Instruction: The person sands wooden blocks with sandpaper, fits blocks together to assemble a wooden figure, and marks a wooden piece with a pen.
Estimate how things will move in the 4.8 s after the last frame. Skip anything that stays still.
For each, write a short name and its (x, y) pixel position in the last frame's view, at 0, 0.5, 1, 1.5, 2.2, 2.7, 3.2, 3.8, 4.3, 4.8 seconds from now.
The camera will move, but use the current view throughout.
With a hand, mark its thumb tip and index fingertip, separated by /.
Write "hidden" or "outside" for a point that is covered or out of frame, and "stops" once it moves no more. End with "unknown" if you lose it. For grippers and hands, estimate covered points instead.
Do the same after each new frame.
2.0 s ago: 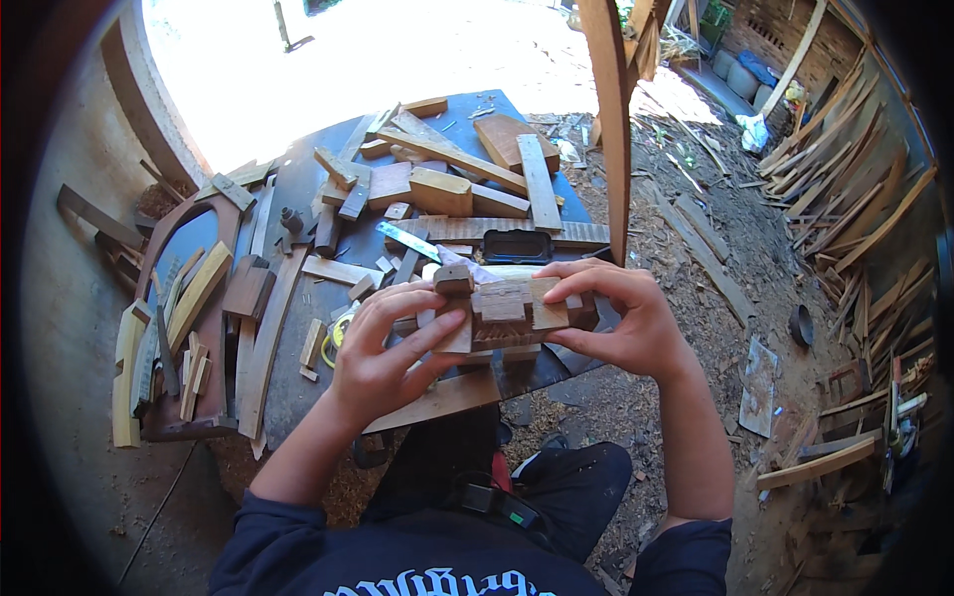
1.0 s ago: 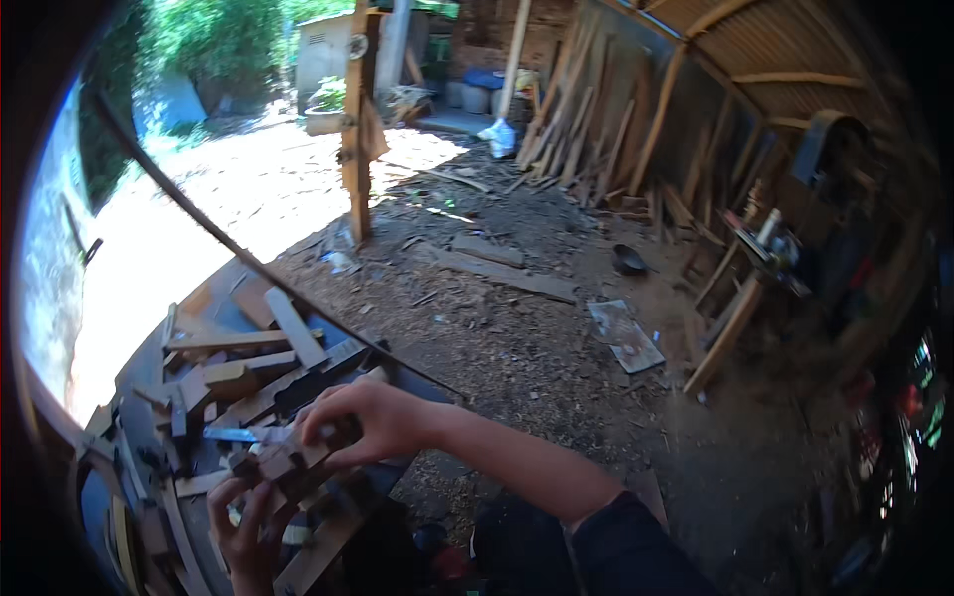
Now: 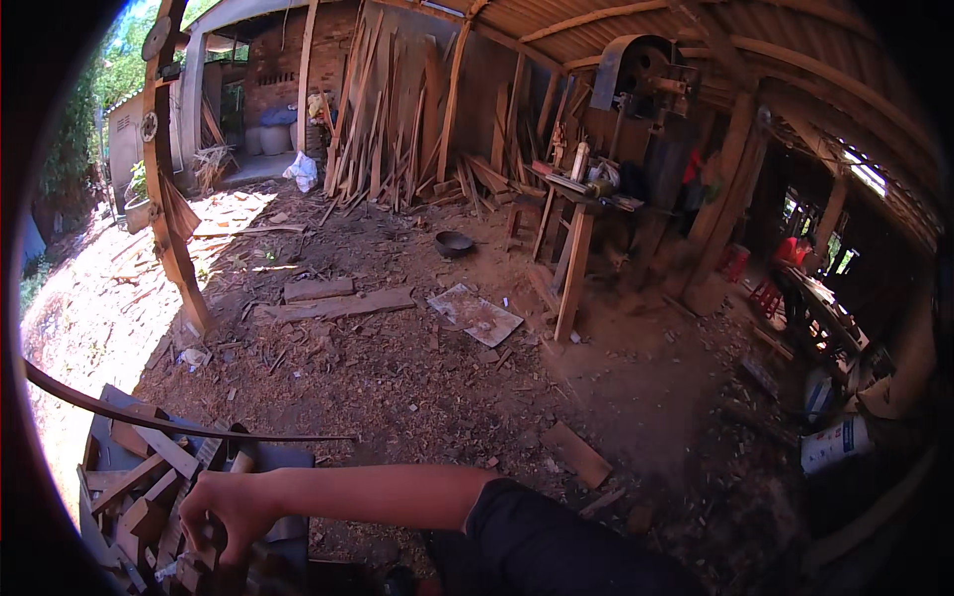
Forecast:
wooden block figure: (201, 554) (213, 571) (214, 569) (217, 564) (220, 557) (215, 561) (214, 566) (214, 574) (218, 570) (208, 594)
small light wooden block: (216, 552) (214, 551) (208, 546) (209, 543) (186, 509) (153, 504) (224, 510) hidden hidden (225, 518)
left hand: outside outside outside outside/(215, 593) outside/(218, 592) outside/(219, 590) outside/(223, 594) outside outside/(222, 594) outside
right hand: (230, 567)/(211, 548) (241, 563)/(214, 541) (240, 556)/(213, 537) (241, 548)/(218, 533) (219, 514)/(194, 500) (175, 508)/(153, 485) (241, 509)/(227, 502) (244, 518)/(221, 512) (252, 518)/(223, 517) (247, 479)/(221, 471)

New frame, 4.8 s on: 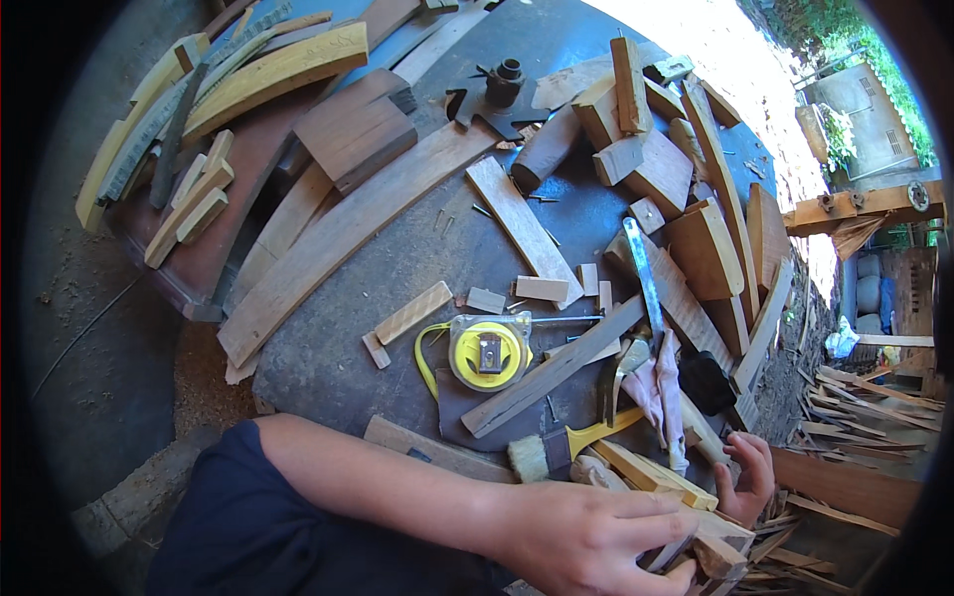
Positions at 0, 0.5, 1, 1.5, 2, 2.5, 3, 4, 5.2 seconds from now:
wooden block figure: (678, 524) (691, 528) (677, 500) (687, 488) (694, 527) (681, 464) (369, 368) (260, 256) (261, 347)
blade with cloth-wrapped handle: (659, 350) (659, 350) (659, 350) (659, 350) (659, 350) (659, 350) (671, 373) (701, 277) (648, 322)
claw hammer with wooden handle: (689, 417) (689, 417) (689, 417) (689, 417) (689, 417) (689, 417) (689, 417) (707, 332) (669, 417)
left hand: (657, 577)/(660, 573) (631, 566)/(656, 563) (601, 504)/(637, 526) (618, 490)/(659, 516) (631, 520)/(672, 550) (441, 542)/outside (263, 421)/(223, 443) (196, 316)/(143, 281) (234, 405)/(184, 411)
right hand: (709, 468)/(731, 439) (719, 555)/(721, 545) (653, 588)/(661, 587) (624, 593)/(633, 593) (612, 595)/(620, 595) (602, 580)/(610, 577) (670, 429)/(702, 406) (684, 357)/(712, 339) (711, 419)/(712, 404)

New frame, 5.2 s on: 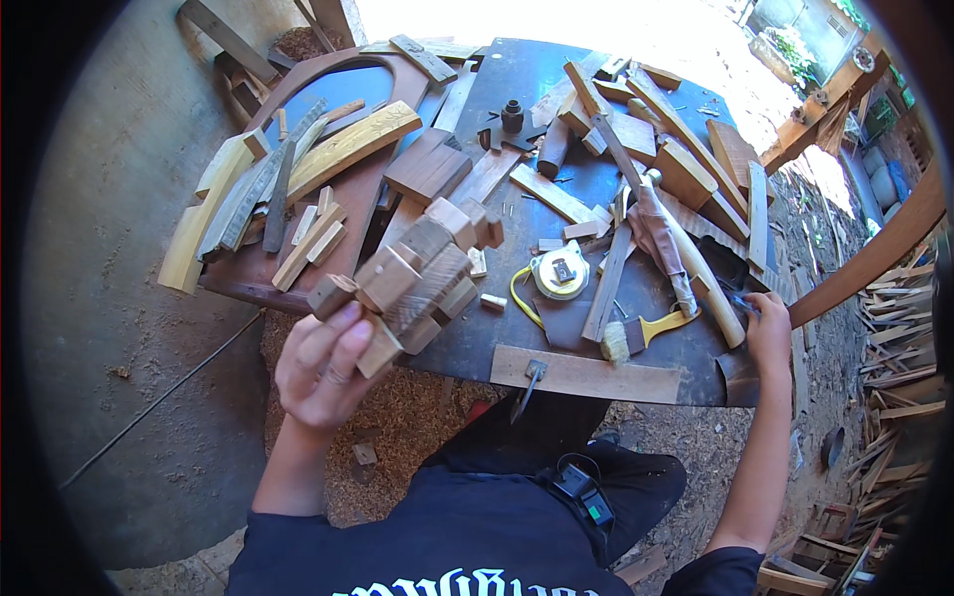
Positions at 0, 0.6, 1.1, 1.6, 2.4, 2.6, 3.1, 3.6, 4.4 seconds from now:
wooden block figure: (417, 276) (412, 258) (411, 252) (413, 253) (411, 253) (412, 252) (410, 254) (409, 250) (417, 251)
blue and clear pen: hidden (752, 324) (541, 365) (495, 335) (486, 352) (484, 357) (469, 403) (481, 347) (467, 353)
left hand: (385, 347)/(364, 318) (384, 340)/(365, 299) (396, 335)/(373, 296) (406, 337)/(380, 305) (406, 340)/(383, 310) (405, 337)/(382, 306) (401, 342)/(383, 307) (400, 337)/(381, 304) (406, 335)/(387, 300)
right hand: (754, 312)/(750, 299) (744, 341)/(743, 332) (481, 390)/(506, 361) (471, 330)/(476, 316) (478, 331)/(479, 344) (474, 338)/(475, 348) (434, 389)/(453, 384) (470, 331)/(456, 319) (455, 332)/(443, 346)

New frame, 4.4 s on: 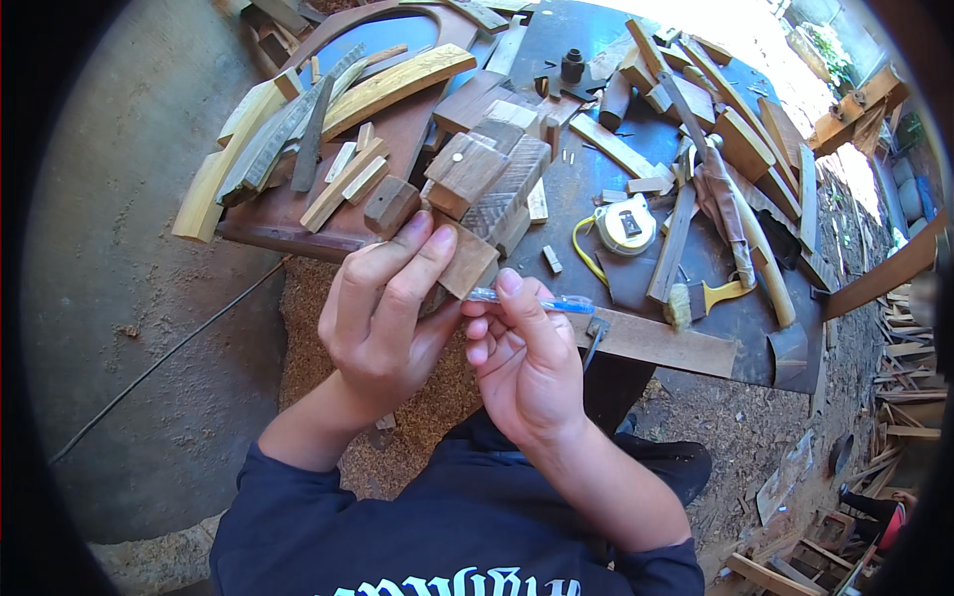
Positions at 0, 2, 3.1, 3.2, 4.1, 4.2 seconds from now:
wooden block figure: (480, 179) (476, 197) (453, 206) (453, 200) (462, 179) (452, 183)
blue and clear pen: (531, 301) (492, 289) hidden hidden (788, 558) (774, 559)
left hand: (457, 280)/(445, 230) (479, 334)/(411, 231) (412, 275)/(398, 226) (419, 266)/(410, 213) (431, 221)/(413, 176) (424, 217)/(405, 173)
right hand: (518, 276)/(503, 293) (448, 257)/(435, 272) unknown

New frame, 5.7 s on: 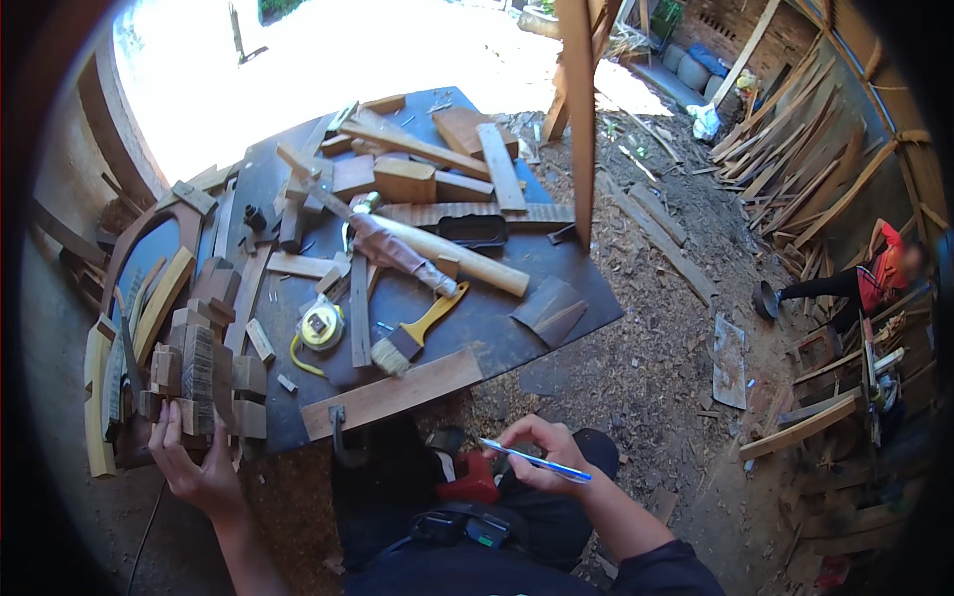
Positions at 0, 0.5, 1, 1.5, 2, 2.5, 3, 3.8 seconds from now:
wooden block figure: (201, 372) (199, 366) (199, 354) (201, 370) (191, 369) (194, 371) (200, 359) (209, 342)
blue and clear pen: (537, 462) (314, 426) (271, 403) (267, 443) (259, 406) (260, 414) (333, 408) hidden
left hand: (204, 422)/(172, 406) (229, 411)/(184, 403) (231, 412)/(192, 401) (216, 426)/(177, 414) (217, 426)/(178, 416) (215, 429)/(176, 419) (213, 410)/(176, 399) (202, 394)/(168, 383)
right hand: (506, 457)/(498, 442) (293, 435)/(273, 420) (251, 390)/(252, 401) (227, 436)/(237, 440) (223, 403)/(234, 411) (227, 409)/(236, 417) (297, 410)/(308, 414) (884, 341)/(921, 287)

